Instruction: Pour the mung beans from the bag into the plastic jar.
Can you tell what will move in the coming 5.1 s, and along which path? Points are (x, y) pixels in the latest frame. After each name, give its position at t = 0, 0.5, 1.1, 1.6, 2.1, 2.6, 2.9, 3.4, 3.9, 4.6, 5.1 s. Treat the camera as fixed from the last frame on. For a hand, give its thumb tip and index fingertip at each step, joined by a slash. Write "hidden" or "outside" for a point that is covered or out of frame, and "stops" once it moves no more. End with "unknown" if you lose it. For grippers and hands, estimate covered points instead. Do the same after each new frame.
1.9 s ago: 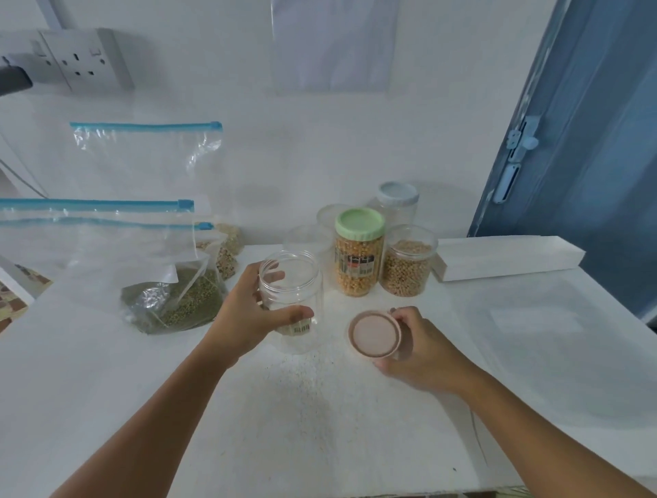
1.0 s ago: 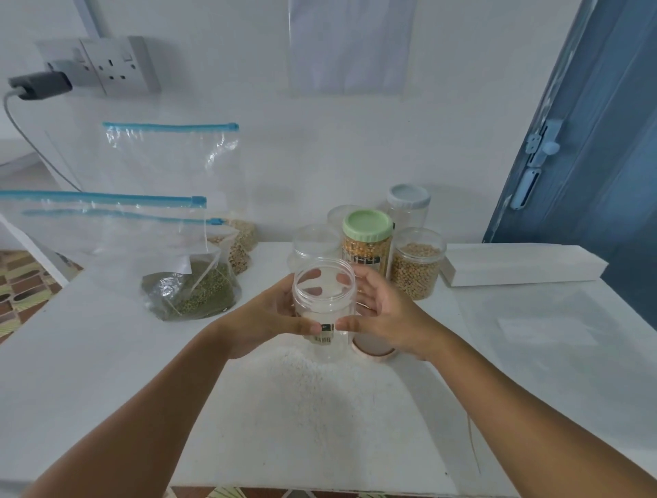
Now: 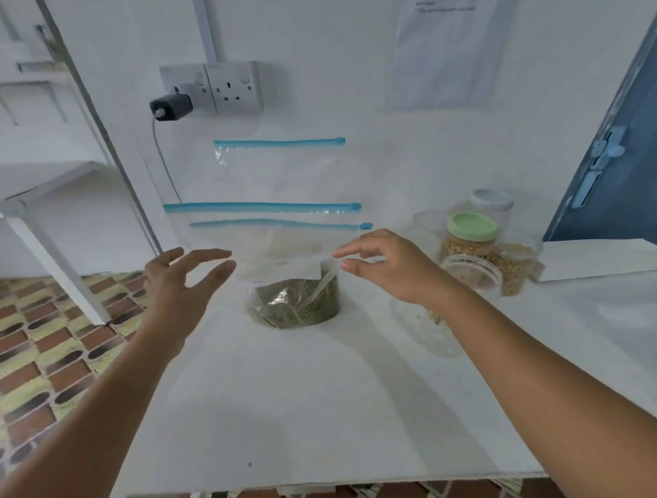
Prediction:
zip bag of green mung beans: (282, 272) (281, 269) (290, 265) (291, 271) (293, 275) (297, 276) (296, 275) (294, 277) (293, 282) (320, 270) (361, 291)
left hand: (235, 261)/(232, 253) (208, 243)/(209, 236) (216, 228)/(216, 215) (324, 189)/(317, 171) (348, 191)/(344, 195) (228, 194)/(229, 191) (196, 192)/(197, 189) (206, 197)/(210, 187) (251, 219)/(267, 241) (265, 175)/(268, 176) (323, 183)/(329, 191)
right hand: (341, 262)/(333, 254) (344, 239)/(331, 234) (364, 209)/(372, 197) (359, 203)/(361, 194) (359, 212)/(360, 203) (381, 216)/(383, 207) (383, 215)/(385, 207) (308, 221)/(308, 212) (296, 247)/(329, 239) (357, 160)/(368, 180) (391, 175)/(406, 195)

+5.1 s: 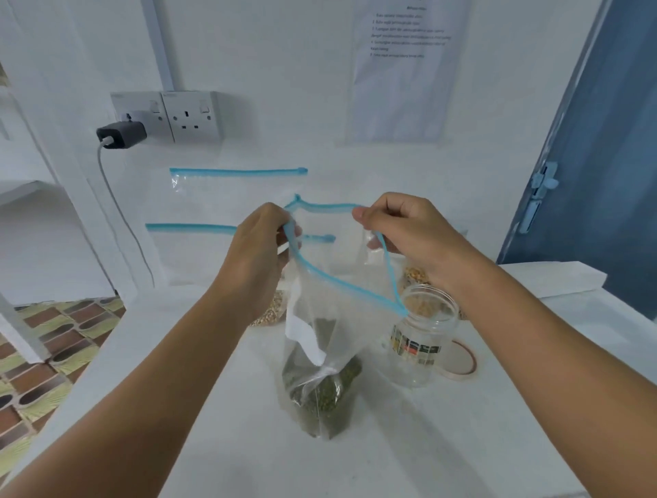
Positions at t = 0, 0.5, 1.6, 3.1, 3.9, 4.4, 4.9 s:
zip bag of green mung beans: (326, 323) (345, 333) (357, 339) (275, 357) (275, 338) stops
left hand: (285, 219)/(290, 227) (331, 277)/(363, 255) (321, 353)/(324, 340) (186, 341)/(188, 334) (157, 300)/(161, 299) (170, 300)/(156, 296) (162, 297)/(145, 291)
right hand: (351, 212)/(367, 231) (340, 211)/(335, 208) (378, 245)/(353, 231) (323, 278)/(314, 264) (338, 264)/(333, 251) (331, 261)/(326, 250) (340, 261)/(336, 248)

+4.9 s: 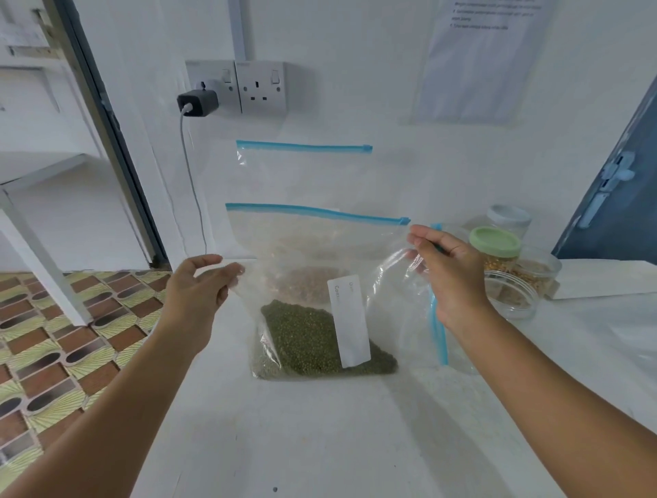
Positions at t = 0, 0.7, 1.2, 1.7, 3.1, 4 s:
zip bag of green mung beans: (342, 311) (332, 306) (326, 303) (326, 311) (322, 311) (306, 281)
left hand: (237, 265)/(219, 259) (221, 245)/(189, 252) (219, 254)/(195, 246) (255, 293)/(262, 281) (249, 300)/(255, 285) (212, 256)/(213, 238)
right hand: (415, 241)/(413, 227) (414, 235)/(414, 223) (417, 240)/(413, 225) (411, 247)/(408, 232) (402, 266)/(392, 254) (404, 226)/(395, 216)

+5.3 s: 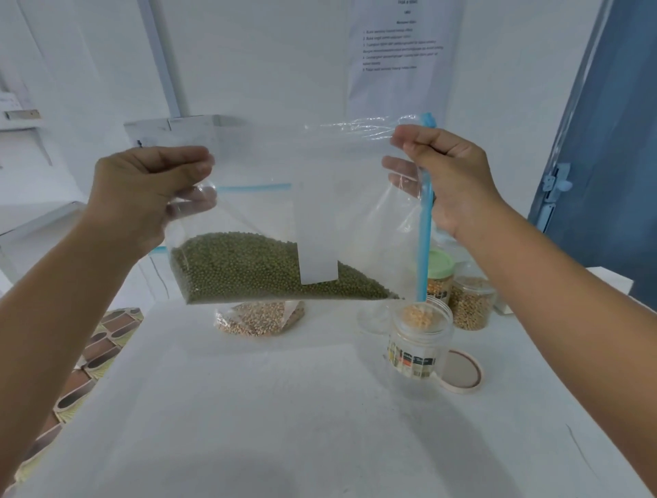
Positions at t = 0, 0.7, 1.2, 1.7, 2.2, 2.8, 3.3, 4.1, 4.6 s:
zip bag of green mung beans: (302, 216) (314, 211) (327, 213) (324, 202) (323, 201) (317, 198) stops
left hand: (206, 172)/(204, 160) (231, 147)/(228, 136) (244, 143)/(241, 133) (247, 123)/(246, 113) (249, 122)/(248, 112) (245, 117)/(243, 107) (251, 116)/(250, 105) stops
right hand: (406, 151)/(398, 138) (424, 163)/(420, 151) (434, 166)/(431, 154) (438, 163)/(434, 149) (438, 166)/(435, 153) (434, 165)/(430, 151) stops

